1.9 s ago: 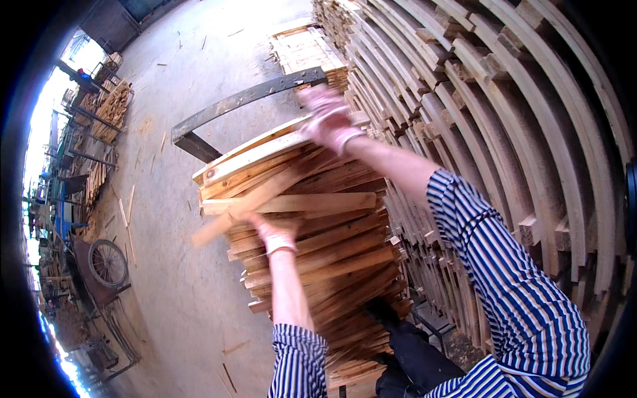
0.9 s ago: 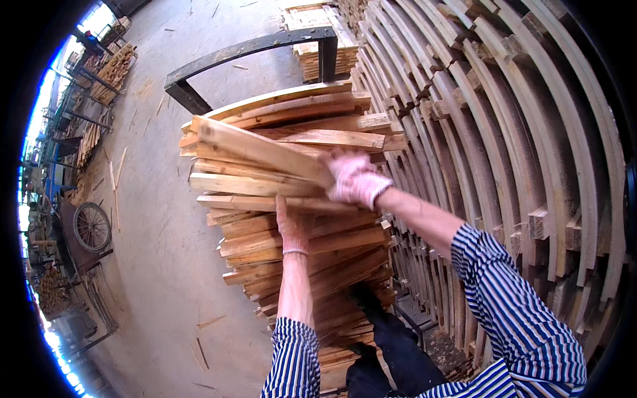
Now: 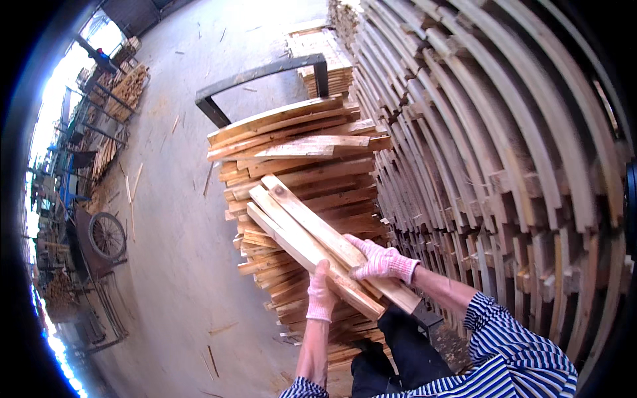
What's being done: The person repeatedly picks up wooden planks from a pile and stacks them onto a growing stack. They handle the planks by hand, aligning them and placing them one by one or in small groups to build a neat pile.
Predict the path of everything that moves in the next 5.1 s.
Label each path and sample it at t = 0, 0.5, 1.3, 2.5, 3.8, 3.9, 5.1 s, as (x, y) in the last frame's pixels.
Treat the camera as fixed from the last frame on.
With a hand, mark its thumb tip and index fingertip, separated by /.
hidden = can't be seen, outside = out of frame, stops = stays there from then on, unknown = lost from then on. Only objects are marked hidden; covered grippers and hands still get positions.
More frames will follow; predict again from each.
bundle of wooden planks: (323, 249) (349, 297) hidden hidden hidden hidden hidden
bundle of wooden planks: hidden hidden hidden (304, 247) (310, 241) (311, 241) (349, 309)
left hand: (323, 263)/(326, 253) (327, 337)/(308, 270) unknown
right hand: (351, 279)/(347, 234) (387, 372)/(383, 265) unknown

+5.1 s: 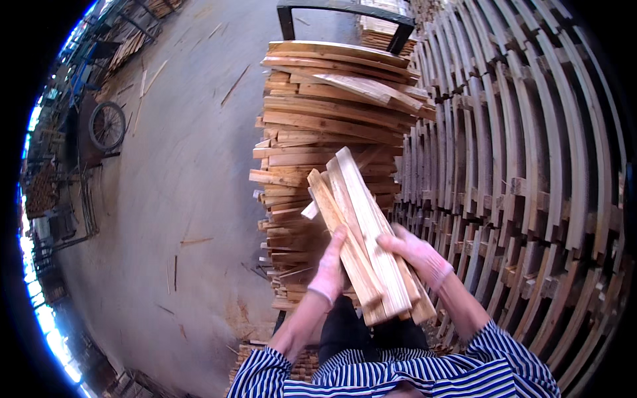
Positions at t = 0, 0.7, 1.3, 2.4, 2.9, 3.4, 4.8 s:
bundle of wooden planks: (366, 239) (311, 282) hidden hidden hidden hidden hidden
bundle of wooden planks: (350, 90) (350, 90) (350, 90) (350, 90) (350, 90) (350, 90) (333, 103)
pale wooden plank: (318, 203) (273, 250) hidden hidden hidden hidden hidden
left hand: (342, 227)/(358, 228) (287, 303)/(302, 290) unknown
right hand: (379, 239)/(384, 229) (321, 292)/(339, 267) unknown

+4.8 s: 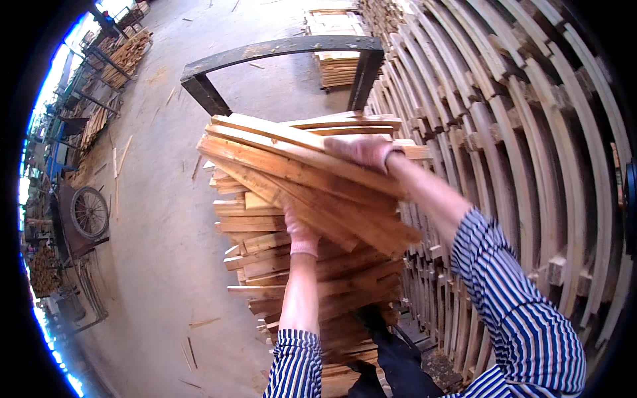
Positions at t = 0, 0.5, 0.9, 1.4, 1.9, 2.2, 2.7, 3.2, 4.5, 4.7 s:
bundle of wooden planks: (304, 181) (337, 254) (344, 325) outside hidden hidden hidden hidden hidden hidden
bundle of wooden planks: hidden (325, 162) (325, 162) (325, 162) (325, 162) (325, 162) (325, 162) (325, 162) (321, 158) (326, 193)
left hand: (307, 184)/(318, 174) (308, 277)/(312, 264) (314, 331)/(323, 317) unknown
right hand: (350, 141)/(351, 122) (361, 295)/(360, 273) (378, 356)/(365, 339) outside unknown

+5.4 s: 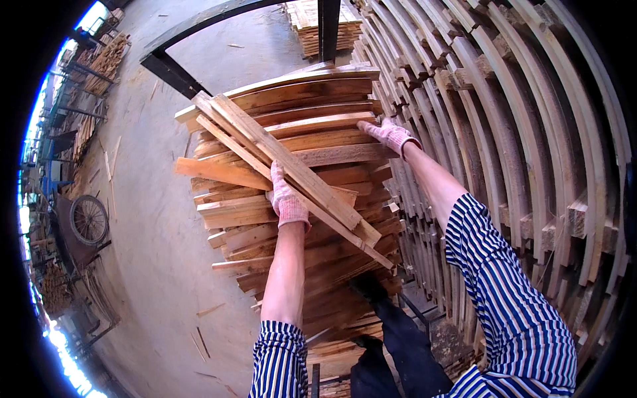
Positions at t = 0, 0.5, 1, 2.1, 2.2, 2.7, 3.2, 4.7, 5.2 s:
bundle of wooden planks: (284, 174) (299, 195) (284, 201) (293, 239) (295, 255) (305, 308) outside hidden hidden
left hand: (276, 161)/(281, 165) (261, 211)/(278, 204) (298, 229)/(287, 219) (287, 261)/(295, 253) (271, 280)/(283, 270) (277, 324)/(294, 307) unknown
right hand: (358, 126)/(388, 119) (381, 193)/(364, 193) (309, 201)/(321, 172) (340, 253)/(340, 243) (339, 269)/(334, 265) (326, 344)/(324, 290) unknown

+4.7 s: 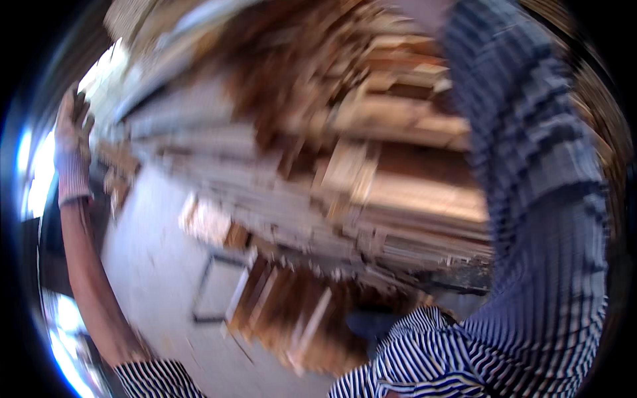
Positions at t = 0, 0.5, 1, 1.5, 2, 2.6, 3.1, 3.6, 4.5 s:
bundle of wooden planks: hidden (309, 337) (309, 337) (310, 337) (334, 339) (337, 338) (344, 354) (322, 378) (565, 277)
left hand: (67, 99)/(75, 88) (240, 349)/(248, 354) (314, 370)/(324, 370) (344, 345)/(362, 341) (371, 331)/(353, 348) (347, 352)/(349, 337) (353, 365)/(356, 355) (329, 389)/(327, 371) (364, 350)/(357, 260)

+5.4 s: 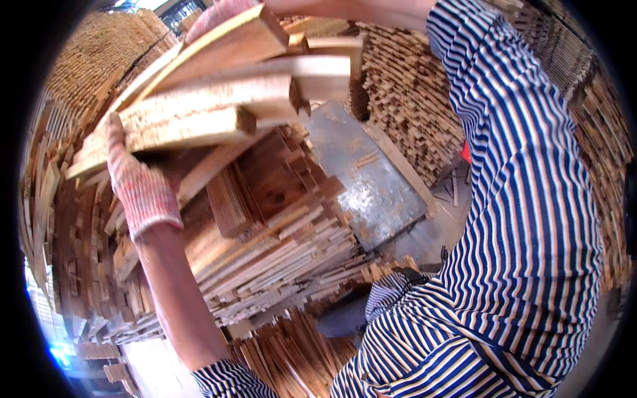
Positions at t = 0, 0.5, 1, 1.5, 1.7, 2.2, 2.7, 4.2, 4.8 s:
bundle of wooden planks: (214, 99) (212, 125) (201, 84) (215, 64) (218, 53) (228, 19) (199, 43) (186, 39) (189, 51)
wooden plank: hidden hidden hidden hidden hidden hidden (194, 66) (207, 119) (170, 189)
left hand: (109, 116)/(134, 110) (105, 139)/(129, 133) (129, 73)/(137, 84) (158, 67)/(158, 88) (164, 64)/(166, 80) (186, 15)/(181, 31) (181, 30)/(183, 40) (169, 107)/(136, 128) (116, 126)/(88, 179)
right hand: (186, 58)/(185, 64) (164, 71)/(164, 85) (170, 53)/(147, 70) (189, 33)/(181, 58) (193, 20)/(175, 55) outside/(185, 19) (195, 35)/(183, 50) (118, 27)/(111, 35) (179, 43)/(158, 47)

